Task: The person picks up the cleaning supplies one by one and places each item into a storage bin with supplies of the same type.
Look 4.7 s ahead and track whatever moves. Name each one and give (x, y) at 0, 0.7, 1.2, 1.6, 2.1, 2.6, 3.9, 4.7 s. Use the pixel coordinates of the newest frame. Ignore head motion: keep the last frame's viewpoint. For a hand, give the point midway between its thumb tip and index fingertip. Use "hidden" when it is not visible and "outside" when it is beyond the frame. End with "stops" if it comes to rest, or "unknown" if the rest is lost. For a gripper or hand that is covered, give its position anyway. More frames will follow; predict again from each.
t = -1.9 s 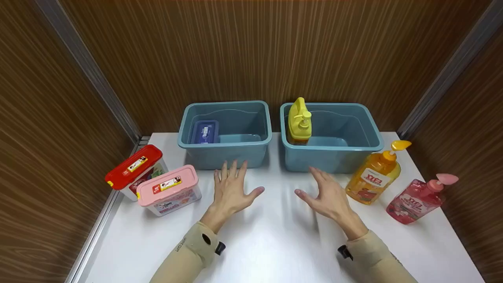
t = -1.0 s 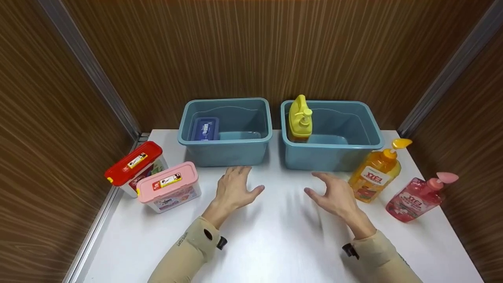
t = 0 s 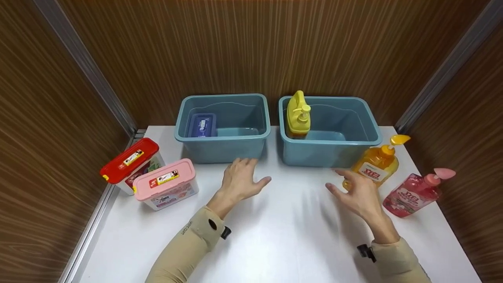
left hand: (267, 166) (277, 157) (282, 150) (288, 145) (291, 136) (294, 131) unknown
right hand: (336, 175) (360, 176) (377, 172) (389, 165) (394, 158) (394, 153) (393, 146) (391, 146)

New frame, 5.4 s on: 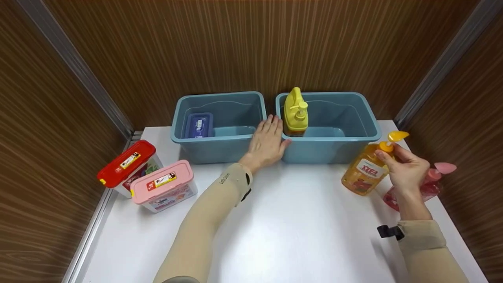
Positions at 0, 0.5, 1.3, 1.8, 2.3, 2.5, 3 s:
orange dish soap pump bottle: (369, 166) (368, 167) (371, 166) (369, 160) (367, 154) (365, 150) (366, 140)
right hand: (391, 142) (390, 142) (394, 137) (389, 132) (387, 123) (387, 120) (388, 107)

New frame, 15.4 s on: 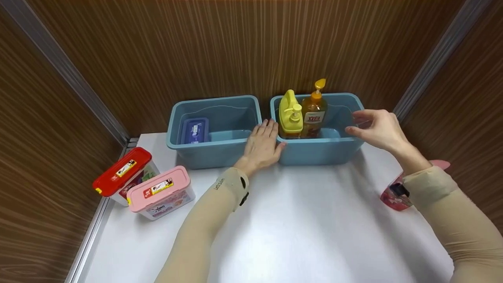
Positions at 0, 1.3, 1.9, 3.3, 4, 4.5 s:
right hand: (352, 121) (373, 152) (388, 165) (430, 176) (428, 172) (430, 170)

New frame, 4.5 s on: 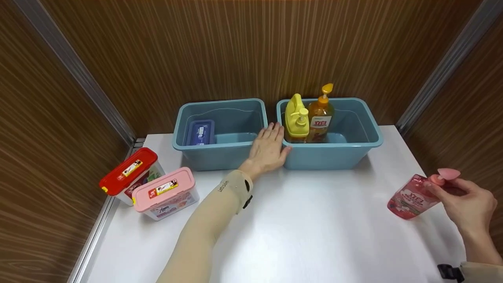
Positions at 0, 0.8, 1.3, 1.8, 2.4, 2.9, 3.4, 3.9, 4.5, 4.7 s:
pink dish soap pump bottle: (416, 196) (415, 196) (415, 196) (413, 194) (413, 191) (415, 187) (415, 181) (413, 172) (409, 162) (405, 157)
right hand: (440, 178) (437, 176) (437, 176) (433, 174) (439, 169) (442, 165) (442, 158) (442, 149) (438, 136) (434, 131)

